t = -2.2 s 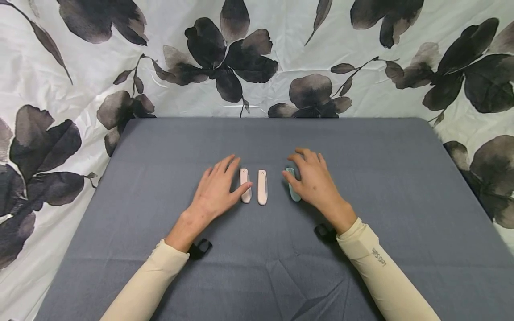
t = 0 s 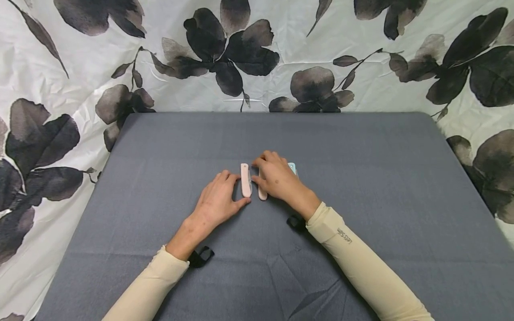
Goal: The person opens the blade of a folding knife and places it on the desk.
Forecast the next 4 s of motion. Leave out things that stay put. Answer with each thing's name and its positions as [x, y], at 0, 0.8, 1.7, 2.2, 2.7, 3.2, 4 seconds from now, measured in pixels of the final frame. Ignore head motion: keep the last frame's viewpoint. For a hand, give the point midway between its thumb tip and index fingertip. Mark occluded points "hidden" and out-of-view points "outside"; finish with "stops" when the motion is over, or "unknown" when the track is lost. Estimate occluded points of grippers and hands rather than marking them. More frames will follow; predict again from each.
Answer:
pink folding knife: [246, 180] [246, 180] [244, 178] [242, 170] stops
left hand: [251, 189] [249, 187] [249, 188] [247, 177] [249, 174] [246, 169] [245, 169]
right hand: [257, 172] [248, 171] [247, 169] [249, 158] stops

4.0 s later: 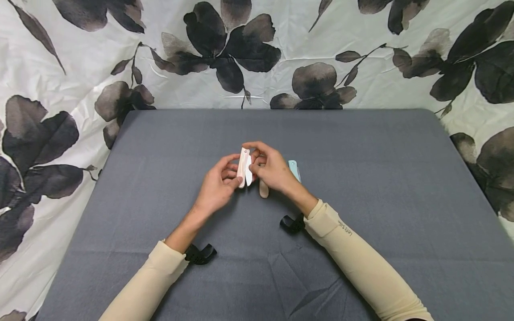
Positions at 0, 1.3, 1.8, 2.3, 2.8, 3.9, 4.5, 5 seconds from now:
pink folding knife: [243, 167] [241, 163] [240, 164] [240, 166] [241, 168] [242, 170] [242, 172] [244, 177]
left hand: [247, 167] [245, 164] [245, 164] [245, 167] [246, 169] [246, 171] [247, 173] [248, 178]
right hand: [251, 157] [256, 154] [254, 157] [257, 158] [259, 159] [266, 154] [267, 150] [269, 148]

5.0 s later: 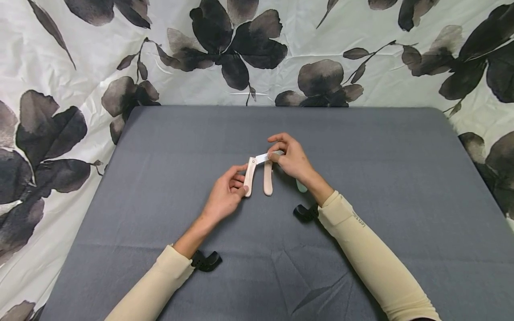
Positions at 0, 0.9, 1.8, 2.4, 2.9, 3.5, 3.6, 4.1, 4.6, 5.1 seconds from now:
pink folding knife: [250, 176] [251, 180] [252, 172] [252, 173] [252, 178] [251, 180] [252, 180] [252, 179] [261, 166] [261, 166]
left hand: [254, 176] [254, 177] [256, 178] [258, 180] [256, 184] [256, 186] [255, 186] [255, 184] [266, 182] [277, 189]
right hand: [275, 147] [274, 141] [268, 136] [268, 140] [266, 144] [263, 147] [263, 147] [265, 148] [272, 153] [280, 156]

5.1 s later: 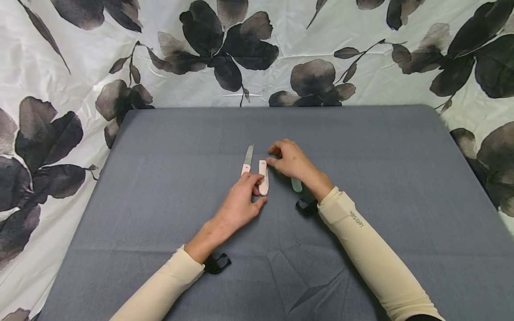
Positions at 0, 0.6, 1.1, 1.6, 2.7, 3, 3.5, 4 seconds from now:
pink folding knife: [263, 177] [263, 178] [262, 176] [259, 167] [257, 166] [256, 168] [253, 168] [250, 166]
left hand: [270, 189] [270, 186] [269, 185] [265, 174] [262, 170] [261, 172] [259, 172] [256, 169]
right hand: [274, 156] [267, 163] [267, 162] [264, 153] [264, 156] stops

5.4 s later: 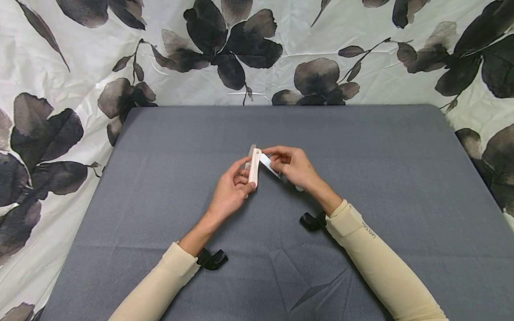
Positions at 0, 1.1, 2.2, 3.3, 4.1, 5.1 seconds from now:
pink folding knife: [255, 168] [256, 169] [257, 170] [261, 172] [264, 175] [266, 172]
left hand: [260, 171] [262, 174] [263, 176] [267, 178] [270, 181] [274, 183]
right hand: [272, 159] [281, 148] [282, 138] [280, 135] [278, 138] [277, 139]

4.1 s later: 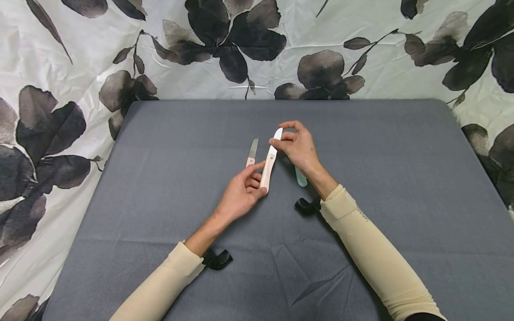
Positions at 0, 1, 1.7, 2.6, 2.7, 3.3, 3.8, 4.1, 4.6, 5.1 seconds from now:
left hand: [272, 176] [276, 178] [275, 179] [273, 180] [274, 180] [282, 175] [286, 178] [291, 180] [299, 185] [300, 185]
right hand: [281, 133] [280, 134] [278, 137] [280, 144] [283, 146] [292, 155] [296, 161] [300, 158] stops

